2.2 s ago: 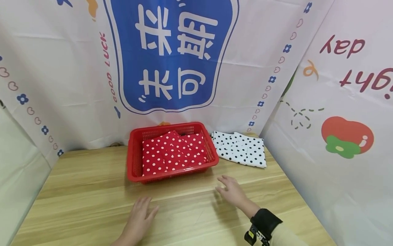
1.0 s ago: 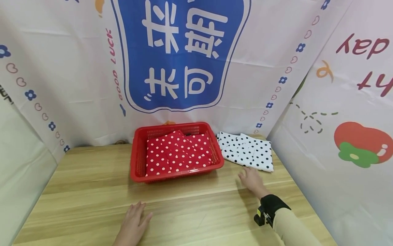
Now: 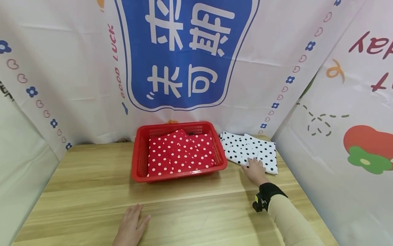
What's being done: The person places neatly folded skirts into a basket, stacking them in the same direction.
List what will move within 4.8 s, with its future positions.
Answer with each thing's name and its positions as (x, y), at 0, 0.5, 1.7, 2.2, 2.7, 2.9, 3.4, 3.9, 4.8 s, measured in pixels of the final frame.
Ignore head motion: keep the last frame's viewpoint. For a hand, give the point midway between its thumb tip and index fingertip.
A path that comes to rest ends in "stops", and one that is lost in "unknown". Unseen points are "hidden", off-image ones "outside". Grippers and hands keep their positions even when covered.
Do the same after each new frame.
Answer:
folded white skirt with black polka dots: (249, 152) (249, 153) (255, 171) (255, 178) (255, 185) (255, 189) (255, 196) (253, 204) (249, 209)
right hand: (240, 162) (239, 164) (244, 185) (245, 193) (246, 204) (246, 209) (246, 217) (246, 225) (242, 232)

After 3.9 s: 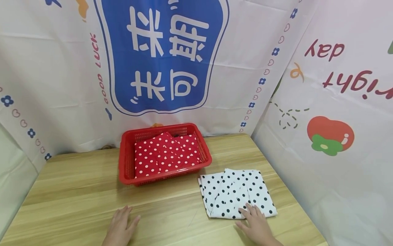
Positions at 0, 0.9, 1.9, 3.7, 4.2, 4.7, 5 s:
folded white skirt with black polka dots: (236, 194) (233, 199) (207, 204) (168, 214) (169, 214) (173, 215) (176, 214)
right hand: (231, 214) (228, 221) (202, 229) (188, 204) (200, 197) (202, 194) (206, 193)

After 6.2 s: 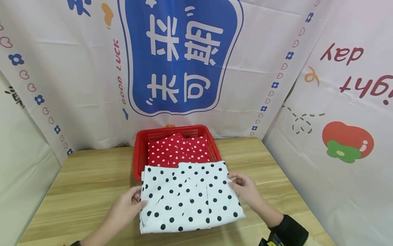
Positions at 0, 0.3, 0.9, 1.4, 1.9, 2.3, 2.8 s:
folded white skirt with black polka dots: (190, 197) (188, 190) (186, 175) (183, 166) (181, 160) (180, 156) (177, 151)
left hand: (140, 195) (139, 188) (141, 175) (140, 166) (140, 159) (140, 155) (139, 150)
right hand: (222, 181) (220, 174) (215, 160) (210, 153) (208, 147) (205, 143) (200, 140)

